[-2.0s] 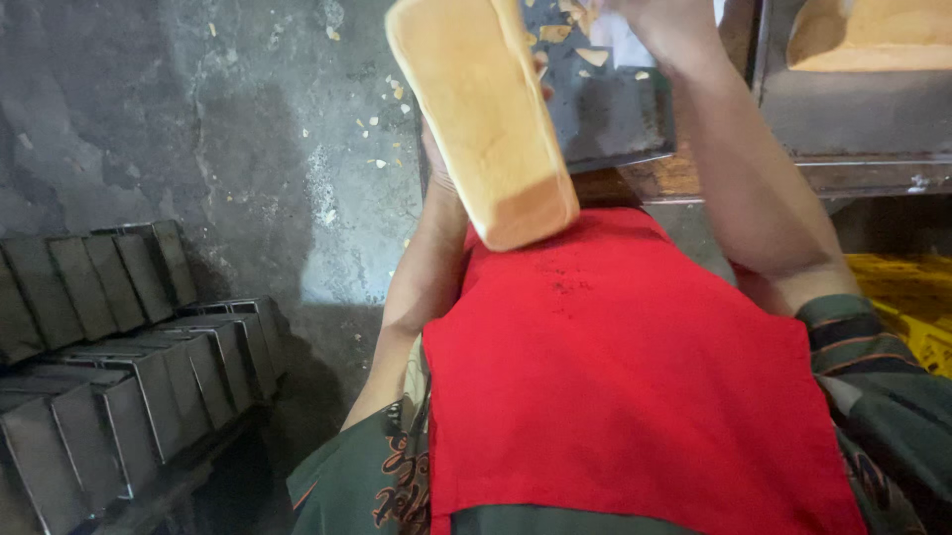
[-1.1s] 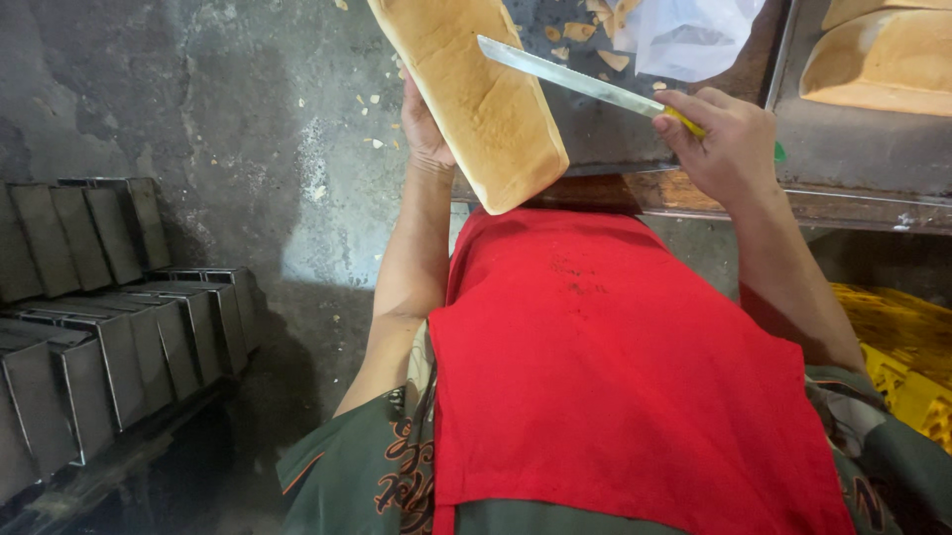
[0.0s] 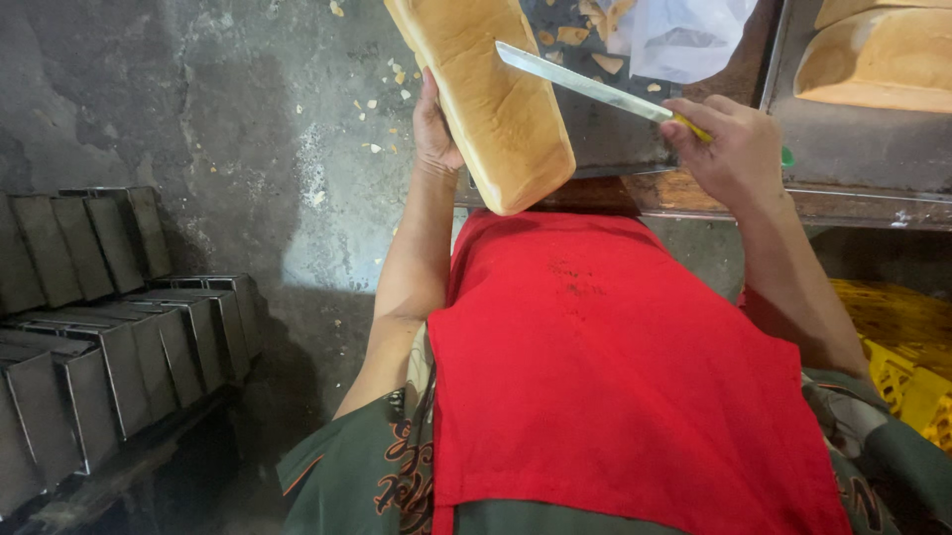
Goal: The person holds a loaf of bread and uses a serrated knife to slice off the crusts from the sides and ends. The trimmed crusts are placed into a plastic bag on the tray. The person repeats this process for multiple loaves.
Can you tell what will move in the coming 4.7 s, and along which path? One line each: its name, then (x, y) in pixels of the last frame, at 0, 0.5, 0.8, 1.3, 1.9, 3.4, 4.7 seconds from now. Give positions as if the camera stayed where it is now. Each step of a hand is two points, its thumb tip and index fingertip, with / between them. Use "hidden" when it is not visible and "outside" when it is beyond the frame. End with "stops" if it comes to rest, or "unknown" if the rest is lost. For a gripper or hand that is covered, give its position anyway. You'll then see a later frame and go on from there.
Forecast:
golden bread loaf: (482, 86) (506, 91) (526, 106) (524, 120) (506, 113) (507, 110) (504, 103)
serrated knife with yellow-green handle: (637, 106) (569, 75) (527, 56) (569, 74) (618, 94) (600, 103) hidden
left hand: (424, 69)/(474, 50) (448, 70)/(504, 56) (475, 83)/(530, 77) (472, 92)/(526, 84) (454, 91)/(502, 79) (458, 92)/(505, 77) (451, 72)/(499, 59)
right hand: (662, 124)/(672, 109) (628, 98)/(622, 91) (550, 81)/(555, 54) unknown

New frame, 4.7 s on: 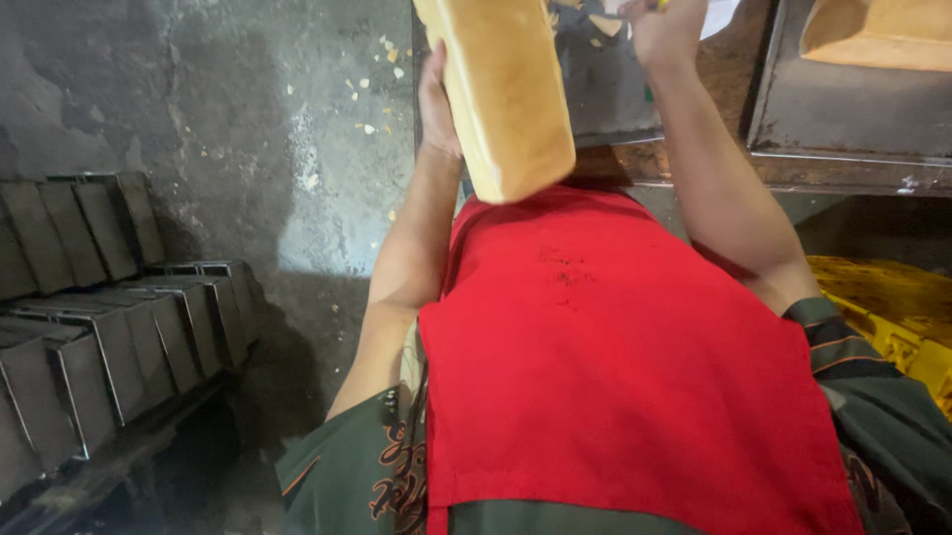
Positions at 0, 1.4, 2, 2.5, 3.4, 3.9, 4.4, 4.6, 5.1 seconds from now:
golden bread loaf: (498, 77) (491, 62) (483, 57) (502, 63) (477, 60) (485, 60) (637, 87) (766, 138) (857, 117)
serrated knife with yellow-green handle: hidden (645, 23) (666, 26) (618, 38) (645, 52) (593, 113) (583, 102) stops
left hand: (441, 46)/(492, 30) (429, 61)/(472, 29) (438, 71)/(469, 41) (447, 68)/(488, 38) (436, 71)/(466, 47) (443, 61)/(472, 41) (601, 115)/(604, 19) (635, 114)/(651, 33) (637, 113)/(634, 68)

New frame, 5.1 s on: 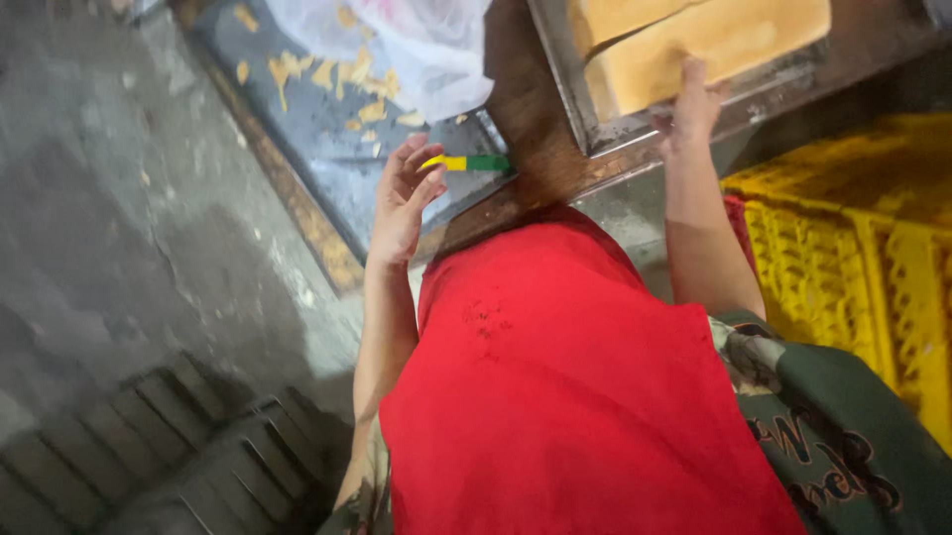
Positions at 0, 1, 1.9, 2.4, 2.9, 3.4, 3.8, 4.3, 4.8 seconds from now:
golden bread loaf: (708, 51) (702, 24) stops
golden bread loaf: hidden hidden hidden hidden (305, 192) (293, 198) (287, 184) (281, 178) (289, 179)
serrated knife with yellow-green handle: (416, 163) (416, 163) (393, 110) (396, 102) (311, 128) (322, 135) (283, 208) (349, 138) (328, 179)
left hand: (438, 179)/(424, 141) (272, 221)/(265, 203) unknown
right hand: (691, 63)/(715, 62) (432, 65)/(420, 27) (425, 143)/(440, 128) (425, 140)/(439, 134) (357, 165)/(347, 149) (365, 133)/(368, 140) (338, 188)/(359, 173) (396, 138)/(425, 129) (374, 171)/(400, 162)

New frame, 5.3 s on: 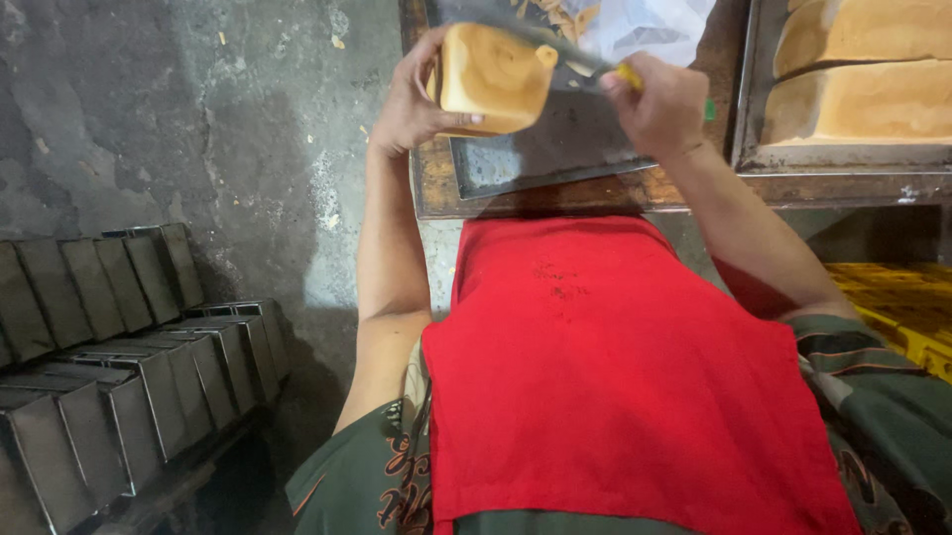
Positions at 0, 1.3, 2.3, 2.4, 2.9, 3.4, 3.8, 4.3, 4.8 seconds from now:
golden bread loaf: (494, 80) (540, 90) (538, 85) (537, 86) (532, 90) (532, 90) (506, 89) (500, 85) (497, 100)
serrated knife with yellow-green handle: (589, 62) (635, 41) (550, 123) (549, 121) (568, 97) (647, 52) (566, 105) (627, 80) (603, 73)
left hand: (487, 126)/(467, 36) (526, 155)/(469, 72) (531, 140)/(493, 45) (532, 141)/(495, 45) (529, 144)/(494, 44) (525, 136)/(493, 39) (505, 136)/(476, 39) (496, 127)/(469, 36) (436, 28)/(463, 23)
right hand: (613, 83)/(633, 87) (616, 68)/(611, 64) (573, 129)/(601, 116) (576, 124)/(604, 111) (590, 107)/(617, 93) (660, 69)/(675, 78) (594, 117)/(610, 116) (652, 98)/(669, 94) (599, 101)/(587, 101)

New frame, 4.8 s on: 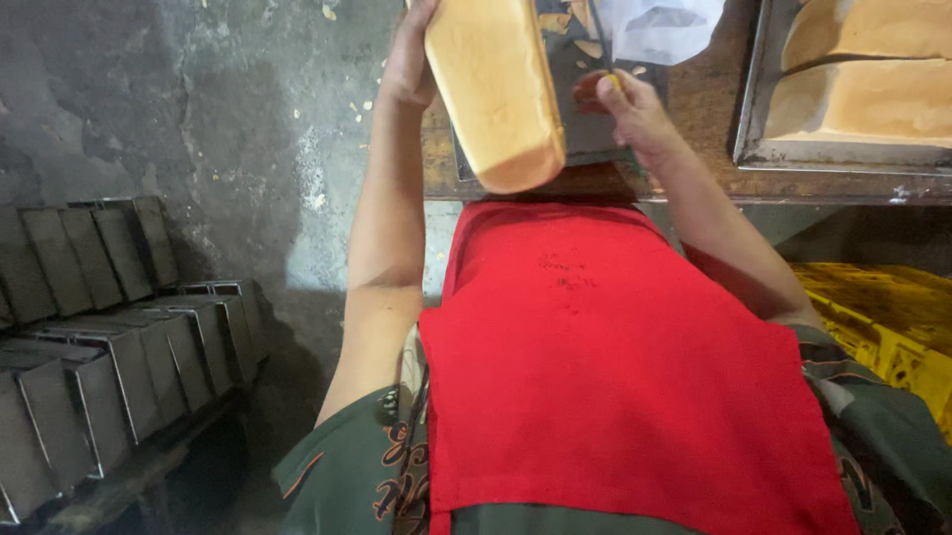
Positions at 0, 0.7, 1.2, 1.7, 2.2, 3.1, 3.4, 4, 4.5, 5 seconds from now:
golden bread loaf: (494, 77) (476, 78) (470, 79) (472, 80) (535, 76) (516, 84) (505, 76) (505, 77) (488, 88) (470, 95)
serrated knife with yellow-green handle: (605, 52) (598, 50) (610, 103) (621, 71) (585, 8) (608, 53) (588, 128) (603, 129) (635, 76) (633, 56)
left hand: outside (391, 41)/outside (380, 40)/outside (384, 38)/outside (473, 25)/(497, 7) (434, 45)/(502, 19) (423, 35)/(474, 10) (426, 35)/(471, 13) (417, 39)/(462, 17) (408, 52)/(481, 25)
right hand: (601, 82)/(587, 82) (617, 78)/(610, 66) (629, 120)/(639, 95) (642, 105)/(631, 92) (581, 27)/(562, 4) (625, 65)/(599, 95) (612, 134)/(622, 127) (624, 138)/(650, 122) (651, 96)/(677, 96) (649, 78)/(647, 84)

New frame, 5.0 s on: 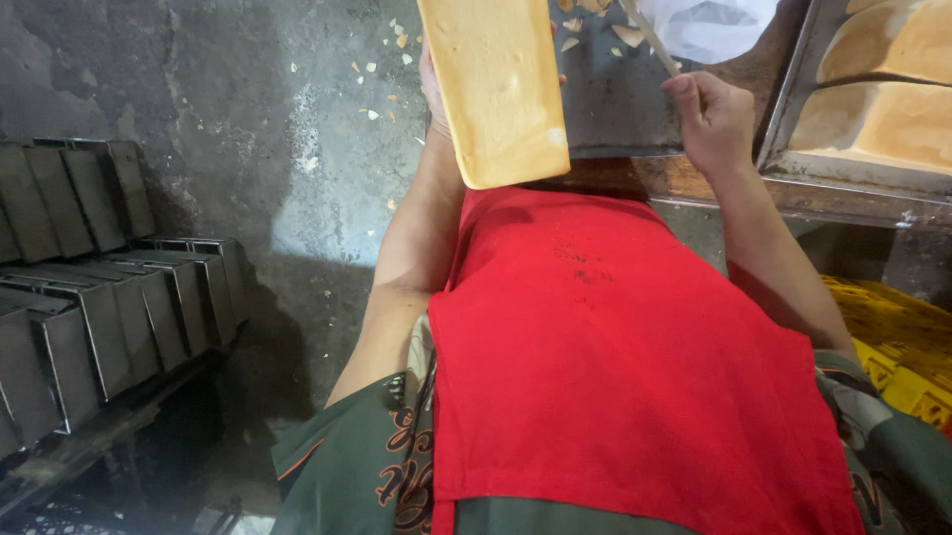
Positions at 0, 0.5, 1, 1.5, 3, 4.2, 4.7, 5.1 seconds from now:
golden bread loaf: (494, 74) (520, 79) (508, 72) (508, 65) (464, 13) outside outside hidden
serrated knife with yellow-green handle: (660, 52) (587, 104) (649, 111) (643, 101) (612, 76) (827, 43) stops
left hand: (433, 20)/(514, 0) (448, 7)/outside outside outside (422, 30)/outside (625, 125)/(596, 64) (659, 138)/(640, 82) (658, 134)/(643, 83)
right hand: (675, 76)/(670, 84) (617, 120)/(640, 109) (671, 126)/(696, 122) (661, 117)/(682, 108) (587, 91)/(606, 35) outside outside outside

